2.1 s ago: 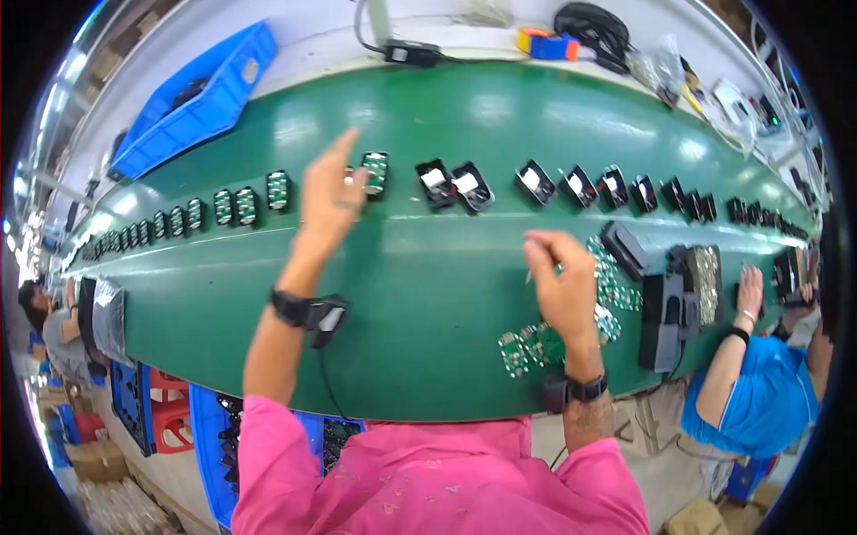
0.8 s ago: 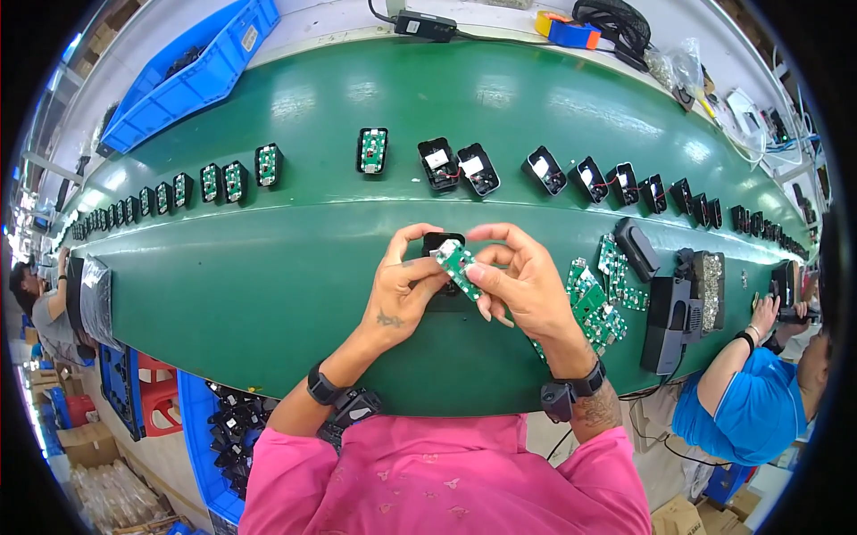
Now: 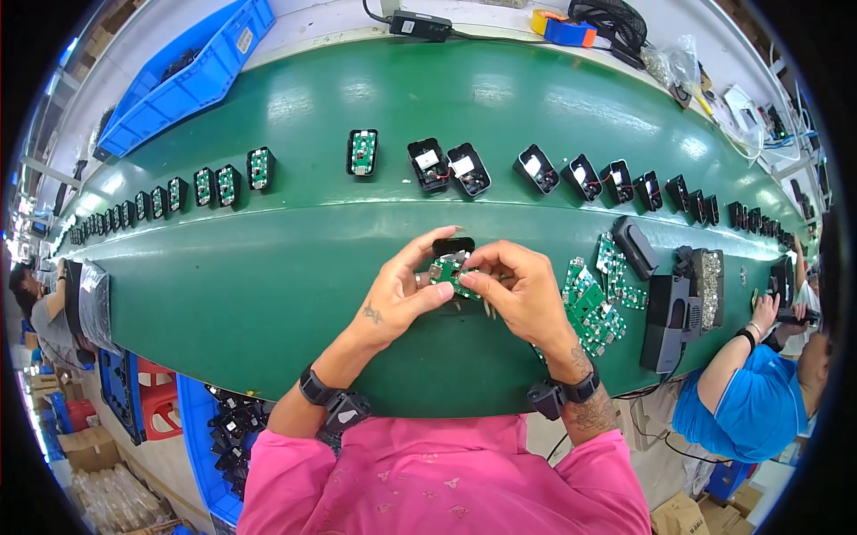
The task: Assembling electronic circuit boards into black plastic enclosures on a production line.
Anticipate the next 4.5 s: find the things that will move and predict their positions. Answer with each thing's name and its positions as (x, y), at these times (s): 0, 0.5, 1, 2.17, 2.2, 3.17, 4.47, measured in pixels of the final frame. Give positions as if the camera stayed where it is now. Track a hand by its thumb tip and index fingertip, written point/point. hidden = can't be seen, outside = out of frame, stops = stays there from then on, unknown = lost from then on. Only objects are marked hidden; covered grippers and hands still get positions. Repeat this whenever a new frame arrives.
black plastic enclosure: (453, 259) (447, 254) (443, 246) (437, 242) (440, 241) (480, 272) (489, 273)
green circuit board: (454, 273) (449, 266) (451, 268) (450, 256) (454, 256) (478, 294) (490, 274)
left hand: (454, 289)/(451, 226) (450, 277)/(444, 230) (438, 277)/(435, 227) (446, 277)/(441, 229) (447, 276)/(440, 228) (464, 287)/(478, 241) (482, 266)/(484, 241)
right hand: (466, 279)/(469, 267) (469, 270)/(469, 260) (455, 289)/(461, 287) (480, 267)/(484, 263) (486, 261)/(490, 257) (481, 292)/(488, 308) (501, 275)/(497, 235)

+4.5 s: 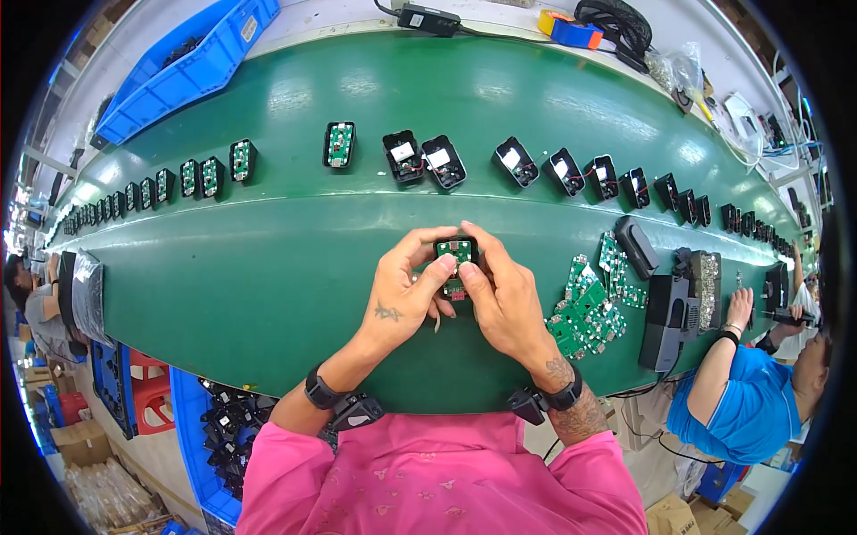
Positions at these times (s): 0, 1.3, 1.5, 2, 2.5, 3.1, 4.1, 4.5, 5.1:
black plastic enclosure: (455, 265) (313, 165) (295, 153) stops
black plastic enclosure: (403, 158) (403, 158) (388, 154) (410, 242) (480, 276) (480, 278) (511, 284) (516, 285) (516, 267)
green circuit board: (455, 266) (312, 162) (294, 150) stops
green circuit board: hidden hidden hidden (580, 333) (553, 285) (512, 282) (512, 293) (515, 289) (525, 288)
left hand: (448, 257)/(452, 232) (343, 146)/(329, 100) (403, 174)/(391, 114) (418, 268)/(423, 216) (506, 296)/(509, 294) (501, 299)/(497, 300) (517, 301)/(515, 249) (521, 299)/(515, 251) (513, 296)/(516, 248)
right hand: (469, 268)/(466, 226) (615, 293)/(620, 271) (589, 332)/(608, 291) (575, 343)/(590, 326) (555, 292)/(560, 278) (525, 303)/(530, 289) (526, 297)/(526, 281) (527, 291)/(528, 281) (529, 306)/(533, 309)

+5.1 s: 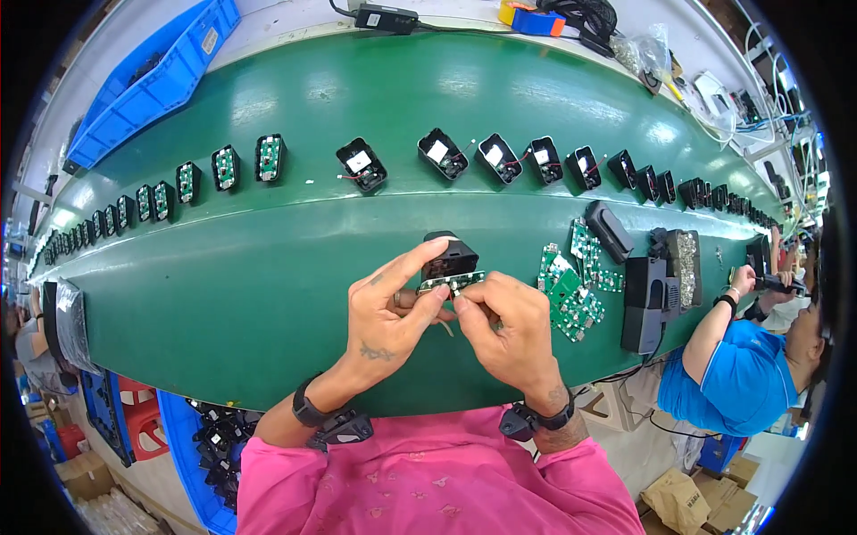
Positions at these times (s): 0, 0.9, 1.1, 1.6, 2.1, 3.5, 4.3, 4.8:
black plastic enclosure: (450, 261) (446, 247) (448, 258) (435, 249) (443, 250) (461, 236) (456, 241) (460, 245)
green circuit board: (453, 282) (449, 266) (438, 285) (431, 286) (439, 258) (461, 234) (456, 240) (460, 247)
left hand: (441, 292)/(439, 240) (450, 283)/(442, 228) (449, 291)/(455, 233) (437, 272)/(451, 224) (442, 264)/(440, 215) (450, 244)/(448, 224) (448, 242)/(450, 221) (442, 233)/(446, 212)
right hand: (460, 301)/(464, 304) (478, 275)/(484, 279) (476, 278)/(481, 279) (476, 267)/(483, 286) (461, 251)/(478, 263) (470, 250)/(464, 208) (467, 257)/(464, 208) (466, 242)/(460, 204)

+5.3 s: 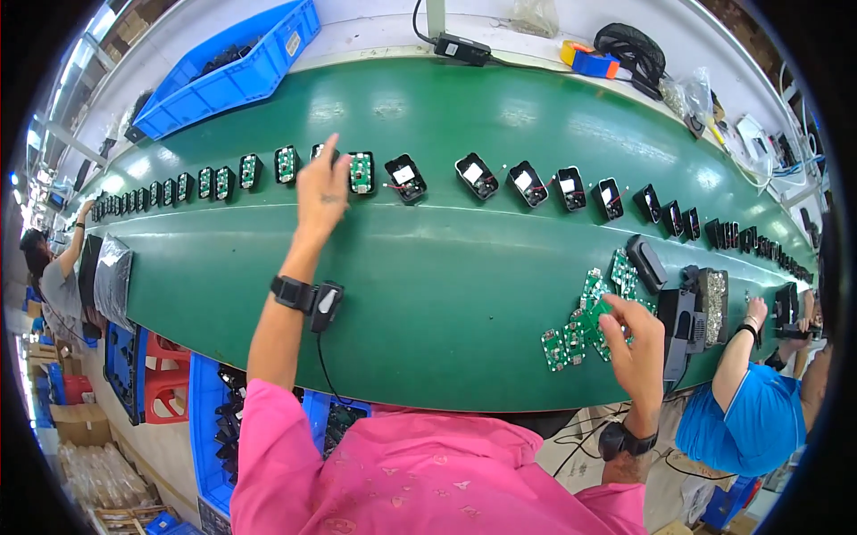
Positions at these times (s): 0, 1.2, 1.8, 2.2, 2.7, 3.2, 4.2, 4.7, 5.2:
black plastic enclosure: (406, 178) (436, 218) (479, 321) (473, 315) (470, 306) (471, 303) (490, 304) (497, 311) (493, 303)
green circuit board: (554, 350) (536, 348) (488, 375) (519, 347) (493, 310) (485, 315) (490, 314) (493, 320) (485, 312)
left hand: (336, 159)/(331, 136) (444, 241)/(438, 194) (467, 360)/(485, 299) (476, 342)/(490, 334) (467, 326)/(484, 314) (467, 325)/(482, 303) (483, 327)/(488, 280) (489, 327)/(493, 284) (492, 318)/(488, 276)
right hand: (608, 320)/(608, 298) (535, 359)/(537, 345) (474, 393)/(460, 355) (510, 364)/(513, 325) (498, 320)/(500, 300) (493, 322)/(493, 305) (499, 315)/(500, 303) (489, 320)/(489, 306) (492, 315)/(489, 307)

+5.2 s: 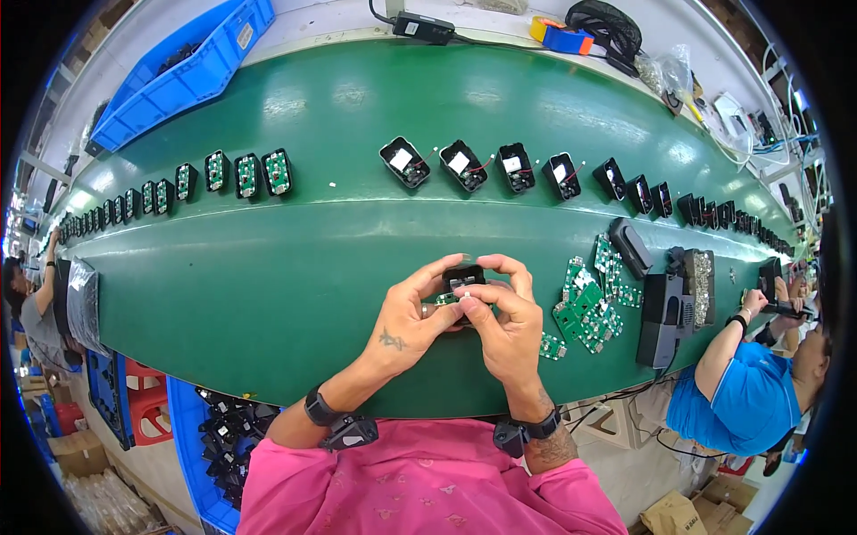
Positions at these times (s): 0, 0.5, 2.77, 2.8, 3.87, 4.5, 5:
black plastic enclosure: (463, 288) (457, 267) (469, 273) (469, 273) (466, 278) (350, 175) (350, 175)
black plastic enclosure: (404, 162) (404, 162) (404, 162) (404, 162) (404, 162) (404, 162) (430, 192)
green circuit board: (453, 300) (457, 286) (472, 281) (473, 281) (467, 281) (351, 174) (351, 174)
green circuit board: (552, 346) (552, 346) (552, 346) (552, 346) (552, 346) (552, 346) (582, 336)
left hand: (464, 305)/(459, 257) (450, 293)/(446, 238) (458, 286)/(466, 245) (460, 284)/(467, 245) (455, 271)/(458, 251) (354, 160)/(334, 133) (445, 206)/(440, 179)
right hand: (464, 301)/(460, 292) (471, 299)/(476, 299) (479, 277)/(490, 295) (478, 277)/(489, 294) (471, 273)/(466, 240) (574, 351)/(578, 321) (568, 347)/(569, 317)

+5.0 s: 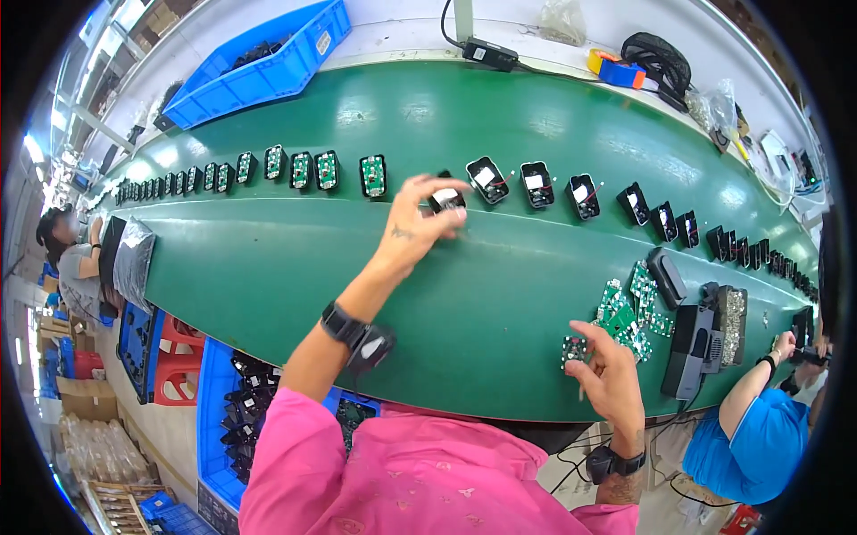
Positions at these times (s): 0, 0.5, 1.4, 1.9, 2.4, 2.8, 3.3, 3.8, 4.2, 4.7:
black plastic enclosure: (446, 199) (477, 279) (505, 282) (517, 288) (526, 280) (533, 277) (527, 280) (538, 269) (541, 282) (549, 285)
green circuit board: (576, 352) (531, 319) (518, 313) (517, 306) (530, 297) (534, 300) (533, 299) (542, 292) (549, 302) (551, 316)
left hand: (460, 214)/(459, 190) (490, 303)/(486, 299) (507, 323)/(513, 293) (517, 318)/(511, 264) (518, 310)/(515, 264) (518, 310)/(522, 269) (513, 311)/(528, 272) (527, 299)/(547, 261) (532, 323)/(543, 260) (530, 301)/(557, 266)
right hand: (571, 370)/(575, 339) (537, 323)/(533, 300) (530, 309)/(530, 301) (526, 311)/(528, 297) (546, 307)/(550, 306) (539, 313)/(543, 318) (536, 310)/(540, 311) (547, 300)/(548, 295) (566, 298)/(558, 300) (556, 307)/(563, 328)

